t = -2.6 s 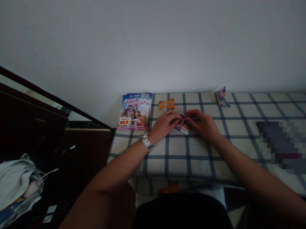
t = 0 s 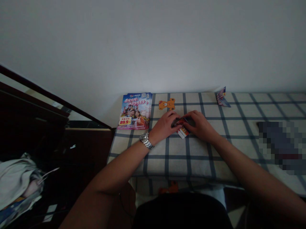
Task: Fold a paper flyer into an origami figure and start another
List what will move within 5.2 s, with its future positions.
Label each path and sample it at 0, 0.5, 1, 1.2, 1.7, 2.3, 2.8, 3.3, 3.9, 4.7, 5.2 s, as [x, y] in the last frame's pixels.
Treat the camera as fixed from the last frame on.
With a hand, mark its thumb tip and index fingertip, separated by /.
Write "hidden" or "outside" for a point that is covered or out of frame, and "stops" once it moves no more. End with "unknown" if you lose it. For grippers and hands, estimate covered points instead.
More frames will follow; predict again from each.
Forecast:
partly folded colorful paper flyer: [183, 128] [183, 128] [183, 125] [182, 125] [181, 124] stops
left hand: [182, 126]/[182, 120] [182, 125]/[181, 121] [181, 120]/[181, 119] [180, 120]/[180, 119] [179, 119]/[181, 119] [180, 117]/[179, 116] [178, 115]/[178, 117] [179, 115]/[177, 118] [179, 116]/[177, 119] [178, 114]/[176, 117] [178, 114]/[175, 118]
right hand: [184, 123]/[183, 119] [185, 122]/[185, 118] [187, 119]/[189, 116] [187, 119]/[188, 114] [186, 119]/[185, 119] [189, 115]/[189, 117] [189, 116]/[189, 117] [189, 116]/[188, 118] [187, 117]/[186, 119] stops

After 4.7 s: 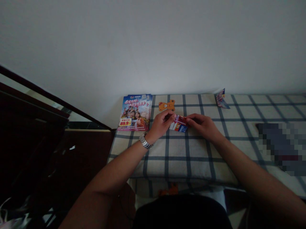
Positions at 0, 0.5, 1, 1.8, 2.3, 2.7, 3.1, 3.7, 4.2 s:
left hand: [177, 115]/[176, 118] [178, 115]/[175, 119] [180, 119]/[180, 119] [182, 122]/[182, 121] [180, 118]/[178, 120] [180, 118]/[178, 121] [182, 121]/[180, 123] [182, 119]/[181, 121] [181, 121]/[179, 122]

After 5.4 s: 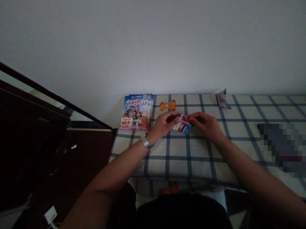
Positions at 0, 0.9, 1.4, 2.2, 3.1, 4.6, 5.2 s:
left hand: [182, 119]/[180, 118] [179, 117]/[178, 117] [179, 117]/[178, 117] [183, 124]/[182, 125] [182, 119]/[181, 120] [181, 118]/[181, 119] [182, 120]/[180, 122]
right hand: [189, 119]/[188, 118] [188, 119]/[188, 121] [189, 119]/[189, 122] [186, 123]/[186, 126] [191, 117]/[190, 122] [190, 118]/[189, 121] [187, 122]/[186, 125]

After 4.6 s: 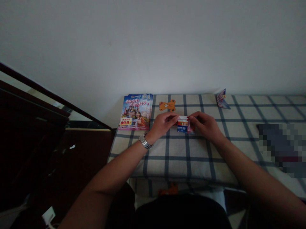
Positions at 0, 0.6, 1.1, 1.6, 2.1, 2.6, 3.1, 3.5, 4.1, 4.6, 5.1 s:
left hand: [180, 118]/[180, 119] [182, 120]/[180, 122] [183, 121]/[182, 121] [183, 122]/[180, 123] [182, 122]/[181, 123] [184, 123]/[182, 124] [183, 122]/[181, 123] [179, 120]/[179, 121] [177, 121]/[177, 118] [181, 128]/[183, 122] [181, 129]/[183, 121]
right hand: [189, 118]/[189, 121] [186, 122]/[186, 125] [186, 122]/[187, 124] [187, 121]/[187, 123] [186, 121]/[186, 123] [188, 118]/[189, 120] [189, 117]/[190, 119] [188, 120]/[187, 114] [186, 124]/[183, 121] [185, 126]/[183, 123] [183, 129]/[182, 123]

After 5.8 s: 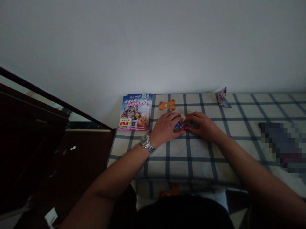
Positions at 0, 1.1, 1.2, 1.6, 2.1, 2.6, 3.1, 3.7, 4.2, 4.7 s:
left hand: [184, 132]/[184, 122] [185, 133]/[188, 128] [185, 133]/[188, 128] [184, 134]/[189, 128] [185, 134]/[189, 128] [185, 134]/[190, 128] [185, 134]/[188, 128] [185, 134]/[188, 126] [182, 129]/[188, 123] [183, 130]/[188, 123]
right hand: [185, 128]/[183, 123] [189, 124]/[189, 123] [190, 122]/[190, 122] [191, 118]/[192, 120] [194, 117]/[194, 119] [193, 118]/[194, 119] [189, 122]/[190, 121] [189, 129]/[187, 121] [192, 121]/[192, 122] [190, 123]/[191, 122]

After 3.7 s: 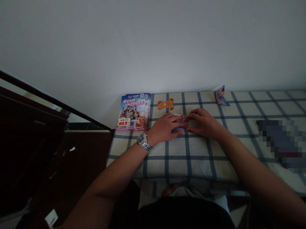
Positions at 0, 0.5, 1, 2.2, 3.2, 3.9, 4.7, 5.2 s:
left hand: [183, 132]/[186, 125] [180, 128]/[186, 121] [181, 128]/[186, 121] [180, 128]/[186, 121] [181, 131]/[186, 122] [180, 130]/[184, 122] [178, 118]/[177, 118] [177, 118]/[178, 113]
right hand: [187, 128]/[185, 119] [190, 120]/[190, 120] [188, 121]/[189, 121] [184, 129]/[186, 122] [185, 132]/[184, 123] [186, 130]/[184, 122] [189, 120]/[190, 119] [189, 119]/[189, 117]

